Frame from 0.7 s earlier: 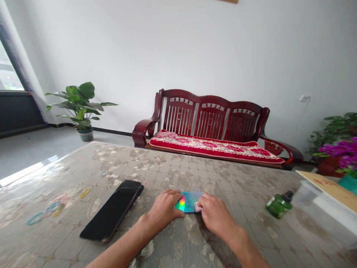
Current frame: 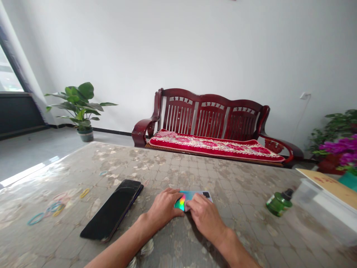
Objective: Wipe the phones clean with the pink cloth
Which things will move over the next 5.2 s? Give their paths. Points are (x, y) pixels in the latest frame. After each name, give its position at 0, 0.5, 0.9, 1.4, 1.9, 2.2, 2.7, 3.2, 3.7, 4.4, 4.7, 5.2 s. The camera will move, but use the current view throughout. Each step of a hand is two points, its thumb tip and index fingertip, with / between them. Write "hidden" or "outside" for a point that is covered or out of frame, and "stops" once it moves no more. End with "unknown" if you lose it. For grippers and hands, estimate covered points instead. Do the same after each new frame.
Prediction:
iridescent blue smartphone: (192, 199) (192, 201) (194, 201) (192, 199) (191, 198) (193, 202) (198, 208) (198, 207) (199, 209) stops
small pink cloth: (187, 205) (195, 203) (205, 189) (207, 196) (203, 193) (200, 194) (200, 194) (199, 192) (196, 194) (197, 195) (199, 196) (202, 192)
left hand: (184, 212)/(184, 199) (183, 213)/(184, 197) (183, 212)/(184, 197) (183, 211)/(183, 198) (184, 212)/(182, 198) (191, 226)/(186, 205) (193, 225)/(192, 220) (193, 226)/(192, 220) (196, 226)/(192, 224) (193, 232)/(192, 236) (192, 233)/(191, 237) (196, 232)/(194, 233)
right hand: (194, 207)/(188, 211) (202, 202)/(196, 206) (210, 191)/(205, 194) (211, 197)/(208, 200) (208, 196)/(201, 197) (206, 196)/(199, 198) (206, 196)/(200, 197) (204, 193)/(198, 196) (201, 194)/(196, 198) (200, 195)/(195, 200) (203, 196)/(198, 201) (209, 194)/(202, 196)

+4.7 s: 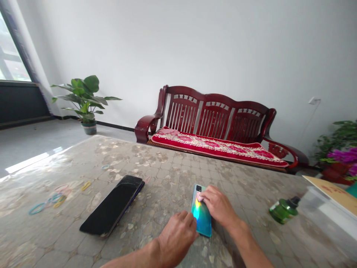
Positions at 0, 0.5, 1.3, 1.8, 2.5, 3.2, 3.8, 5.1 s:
small pink cloth: (200, 197) (204, 193) (198, 187) stops
right hand: (204, 197)/(199, 202) (211, 196)/(203, 197) (201, 188)/(198, 191) (203, 190)/(201, 194) (203, 189)/(200, 193) (202, 190)/(196, 190) (204, 189)/(201, 192) (204, 187)/(201, 193)

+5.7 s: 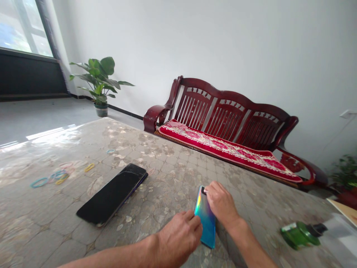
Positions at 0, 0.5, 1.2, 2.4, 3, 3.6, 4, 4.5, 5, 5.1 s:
small pink cloth: (205, 191) (206, 190) (204, 188) (205, 187) (205, 187) (203, 188) (203, 191) (204, 202) (201, 202) (202, 197)
right hand: (210, 190)/(206, 195) (211, 190)/(206, 195) (207, 189)/(204, 194) (210, 187)/(206, 192) (209, 187)/(206, 192) (207, 186)/(204, 190) (208, 193)/(202, 194) (210, 203)/(202, 205) (208, 203)/(200, 207) (208, 200)/(200, 202)

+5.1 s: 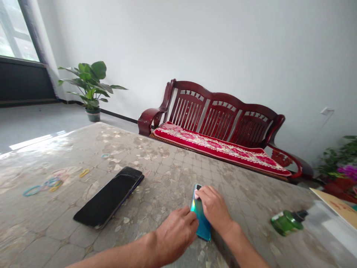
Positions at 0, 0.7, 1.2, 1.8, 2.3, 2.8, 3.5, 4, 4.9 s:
iridescent blue smartphone: (201, 212) (201, 212) (201, 211) (201, 211) (200, 213) (197, 217) (194, 221) (196, 222) (198, 224)
small pink cloth: (197, 194) (204, 191) (203, 198) (204, 198) (200, 195) (197, 209) (192, 221) (195, 226) (199, 203)
left hand: (195, 235)/(192, 236) (196, 235)/(193, 235) (197, 235)/(192, 237) (197, 235)/(193, 235) (195, 240)/(190, 241) (187, 242)/(188, 243) (189, 248)/(189, 252) (189, 252)/(188, 253) (191, 254)/(186, 258)
right hand: (203, 197)/(196, 200) (209, 193)/(203, 196) (209, 200)/(201, 202) (210, 200)/(202, 202) (204, 197)/(198, 198) (203, 209)/(195, 211) (198, 223)/(191, 227) (200, 225)/(192, 229) (203, 206)/(197, 211)

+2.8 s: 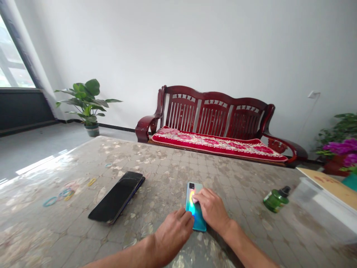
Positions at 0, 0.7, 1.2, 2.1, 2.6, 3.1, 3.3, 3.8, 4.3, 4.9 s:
small pink cloth: (195, 199) (190, 210) (193, 214) (196, 194) (195, 216) (195, 216) (195, 216) (206, 204) (196, 211) (195, 203)
left hand: (189, 229)/(190, 230) (191, 233)/(190, 236) (190, 236)/(189, 237) (192, 237)/(188, 241) (185, 221)/(185, 229) (188, 200)/(203, 197) (186, 205)/(203, 195) (186, 214)/(184, 198) (181, 219)/(182, 199) (182, 221)/(183, 199)
right hand: (200, 199)/(193, 202) (196, 211)/(190, 215) (197, 213)/(192, 217) (200, 196)/(195, 201) (202, 217)/(194, 222) (203, 221)/(196, 223) (202, 219)/(196, 221) (213, 208)/(205, 209) (201, 212)/(196, 215) (202, 203)/(196, 206)

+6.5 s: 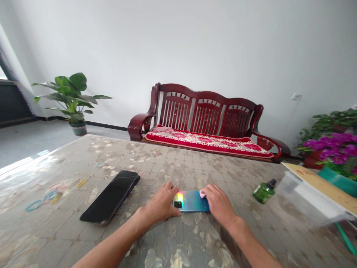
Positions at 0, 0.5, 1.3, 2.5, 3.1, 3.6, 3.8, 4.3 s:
iridescent blue smartphone: (191, 201) (192, 201) (192, 201) (192, 201) (193, 200) (196, 187) (189, 187) (187, 198)
small pink cloth: (202, 194) (208, 204) (210, 207) (200, 197) (203, 188) (217, 181) (219, 183) (205, 190)
left hand: (178, 214)/(178, 196) (179, 214)/(178, 196) (178, 213)/(178, 196) (178, 214)/(179, 198) (178, 209)/(179, 200) (181, 185)/(178, 189) (177, 180)/(174, 189) (176, 210)/(180, 196)
right hand: (206, 194)/(202, 199) (214, 206)/(207, 210) (216, 211)/(208, 213) (203, 200)/(197, 203) (203, 188)/(200, 188) (220, 182)/(218, 180) (221, 184)/(219, 182) (205, 189)/(203, 189)

